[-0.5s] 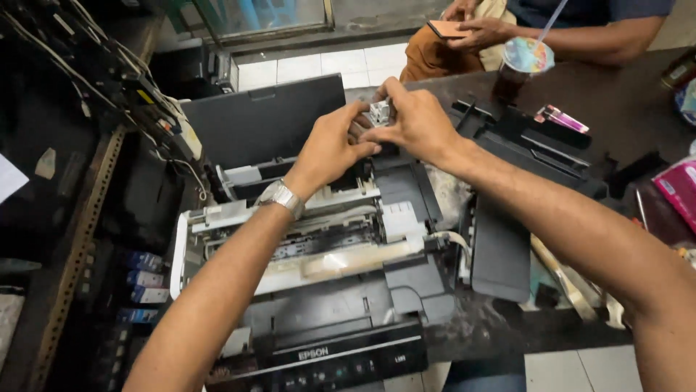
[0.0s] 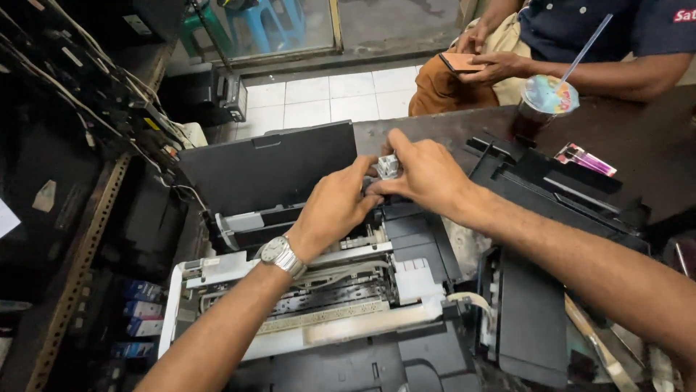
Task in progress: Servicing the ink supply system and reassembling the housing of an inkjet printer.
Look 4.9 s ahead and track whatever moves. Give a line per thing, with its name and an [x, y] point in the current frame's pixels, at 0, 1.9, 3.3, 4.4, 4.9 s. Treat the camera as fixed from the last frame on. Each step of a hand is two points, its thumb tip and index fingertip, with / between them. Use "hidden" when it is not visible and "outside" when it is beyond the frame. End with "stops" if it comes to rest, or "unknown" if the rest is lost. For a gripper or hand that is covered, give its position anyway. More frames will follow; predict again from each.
right hand: [374, 193]/[389, 155] [470, 320]/[450, 296] outside outside outside

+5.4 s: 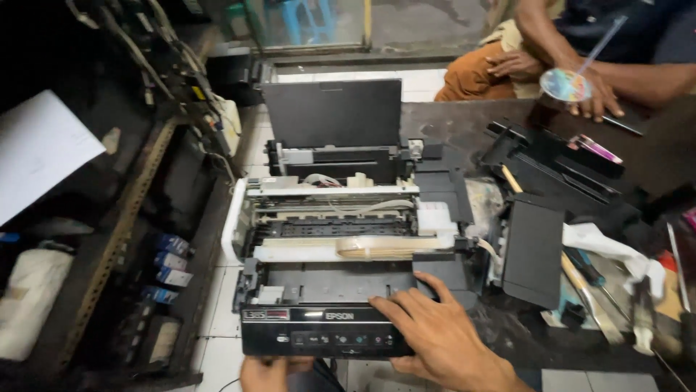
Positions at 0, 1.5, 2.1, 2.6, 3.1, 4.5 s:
crumpled white tissue: [609, 246] [609, 246] [588, 246] [594, 238] [602, 240] [602, 240]
right hand: [390, 365]/[371, 299] [682, 316]/[692, 315] [619, 274]/[623, 270] [616, 270]/[636, 272] [610, 325]/[609, 316] [687, 338]/outside

